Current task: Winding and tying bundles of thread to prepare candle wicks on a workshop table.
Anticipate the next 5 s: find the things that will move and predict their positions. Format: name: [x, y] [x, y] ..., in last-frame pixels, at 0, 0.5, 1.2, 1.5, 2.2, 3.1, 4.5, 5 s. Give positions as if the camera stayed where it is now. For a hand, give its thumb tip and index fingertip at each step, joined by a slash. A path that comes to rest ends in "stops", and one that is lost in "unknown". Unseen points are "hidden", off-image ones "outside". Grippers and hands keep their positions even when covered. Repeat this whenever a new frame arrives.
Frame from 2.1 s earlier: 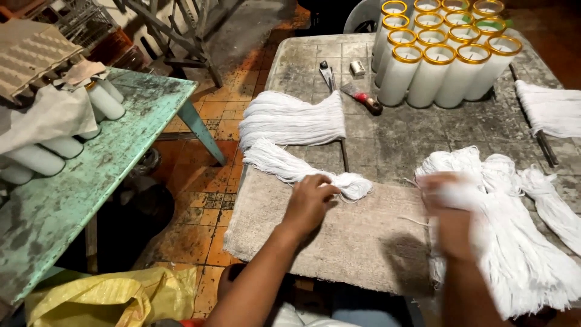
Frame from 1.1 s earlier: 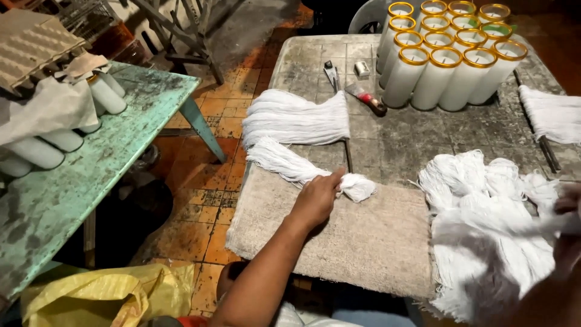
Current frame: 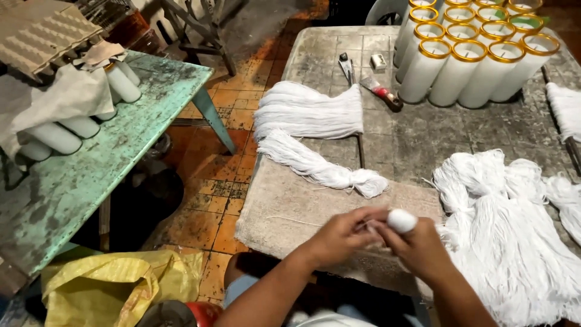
small looped bunch of white wicks: [405, 225] [423, 254] [428, 252] [427, 252] [452, 244] [391, 246] [395, 249] [408, 211]
left hand: [375, 233]/[380, 218] [264, 193]/[263, 195] [276, 197]/[274, 197] [271, 207]/[270, 210] [268, 216]/[267, 216] [369, 245]/[367, 240] [370, 237]/[370, 233] [358, 236]/[358, 237]
right hand: [376, 233]/[371, 223] [411, 233]/[410, 241] [423, 226]/[423, 231] [425, 224]/[429, 241] [456, 225]/[458, 225] [375, 239]/[368, 240] [381, 256]/[374, 221] unknown

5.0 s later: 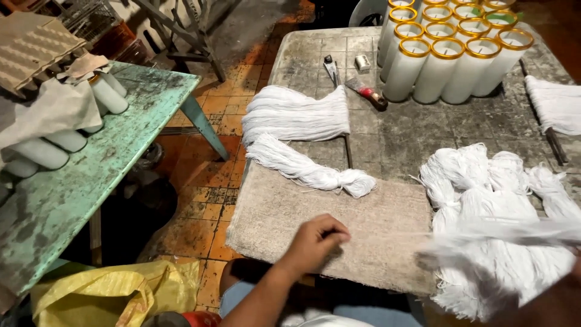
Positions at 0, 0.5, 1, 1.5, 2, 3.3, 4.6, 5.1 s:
small looped bunch of white wicks: [393, 208] [402, 181] [387, 177] [492, 195] [433, 224] [429, 275] [433, 279] [408, 262]
left hand: [346, 235]/[346, 237] [353, 175]/[352, 168] [352, 178]/[350, 169] [353, 181]/[345, 155] [387, 205]/[395, 186] [293, 210]/[292, 209] [267, 232]/[265, 230] [321, 237]/[330, 227]

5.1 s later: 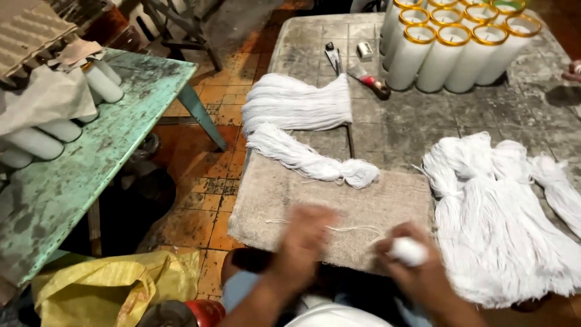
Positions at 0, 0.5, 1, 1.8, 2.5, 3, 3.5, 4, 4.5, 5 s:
small looped bunch of white wicks: [409, 252] [399, 235] [384, 246] [392, 249] [430, 248] [405, 249] [390, 257] [369, 268] [389, 233] [423, 192]
left hand: [322, 227]/[331, 217] [365, 241]/[365, 237] [358, 230]/[357, 225] [364, 235]/[362, 233] [300, 186]/[308, 167] [312, 197]/[296, 164] [364, 227]/[366, 228] [360, 262]/[364, 259] [386, 245]/[395, 214] [350, 192]/[346, 192]
right hand: [387, 254]/[395, 239] [374, 235]/[370, 233] [368, 238]/[365, 236] [394, 230]/[389, 233] [462, 191]/[451, 177] [413, 207]/[409, 184] unknown

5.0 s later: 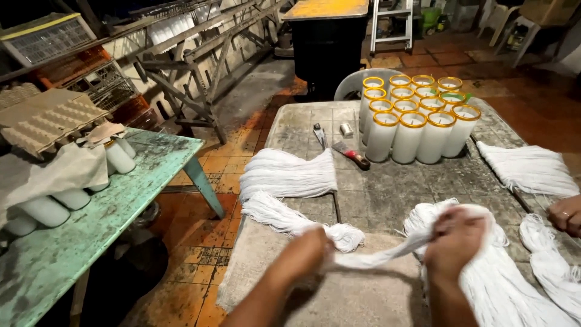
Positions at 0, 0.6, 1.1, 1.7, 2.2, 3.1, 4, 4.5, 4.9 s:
metal rod draped with white wicks: [294, 174] [294, 172] [297, 172] [295, 173] [292, 167] [202, 142] [312, 278] [318, 277] [311, 283]
small looped bunch of white wicks: [395, 253] [353, 254] [352, 250] [352, 250] [355, 252] [384, 256] [423, 244] [424, 244] [369, 262]
left hand: [332, 254]/[329, 254] [335, 191]/[333, 198] [344, 194]/[337, 202] [341, 193]/[334, 200] [325, 179]/[326, 177] [135, 159]/[146, 170] [260, 277]/[261, 281] [267, 280]/[269, 285] [267, 277]/[270, 283]
right hand: [464, 209]/[464, 215] [362, 231]/[364, 237] [345, 239]/[347, 235] [338, 247]/[340, 244] [340, 246]/[345, 247] [417, 211]/[418, 213] [448, 217]/[442, 204] [426, 227]/[430, 214] [375, 254]/[368, 242]

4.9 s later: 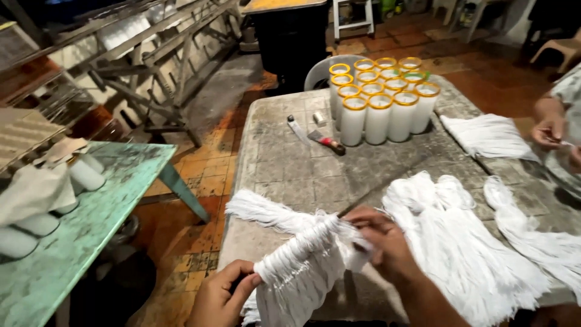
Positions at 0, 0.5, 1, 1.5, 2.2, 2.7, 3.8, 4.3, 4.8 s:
metal rod draped with white wicks: [301, 271] [312, 298] [303, 246] [245, 122] [283, 157] [283, 157] [244, 95] [283, 232] [322, 271]
left hand: [257, 272]/[262, 278] [270, 322]/[268, 310] [235, 215]/[239, 229] [269, 140]/[269, 136] [318, 190]/[324, 185] [318, 203]/[322, 200] [223, 114]/[227, 123] [202, 210]/[202, 222] [273, 289]/[247, 278]
right hand: [359, 234]/[352, 223] outside/[290, 315] [420, 215]/[388, 153] [361, 192]/[366, 182] [340, 199]/[342, 189] [341, 210]/[336, 196] [330, 211]/[341, 184] [363, 206]/[328, 142] [356, 325]/[314, 237]

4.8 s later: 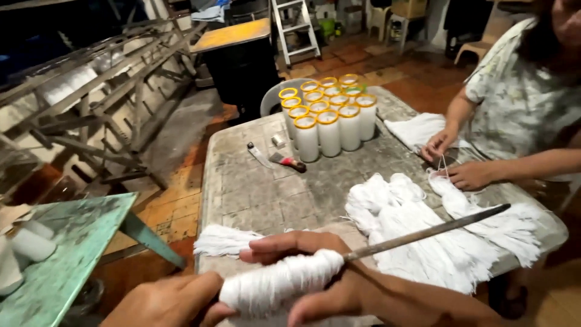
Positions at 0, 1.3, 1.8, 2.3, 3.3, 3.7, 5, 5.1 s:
knotted white thread bundle: [231, 242] [231, 242] [231, 242] [168, 242] [236, 320] [233, 322] stops
metal rod draped with white wicks: [283, 282] [243, 176] [255, 179] stops
left hand: [235, 311]/[208, 306] [252, 202]/[253, 203] [273, 210]/[272, 206] [151, 228]/[153, 232] [263, 283]/[257, 267] [265, 286]/[257, 269] [280, 285]/[272, 277] [280, 286]/[272, 277]
right hand: [289, 317]/[253, 248] [307, 221]/[315, 201] [294, 254]/[297, 221] [312, 224]/[317, 207] [308, 237]/[306, 230] [294, 271]/[290, 250] [320, 289]/[321, 284] [326, 291]/[325, 284]

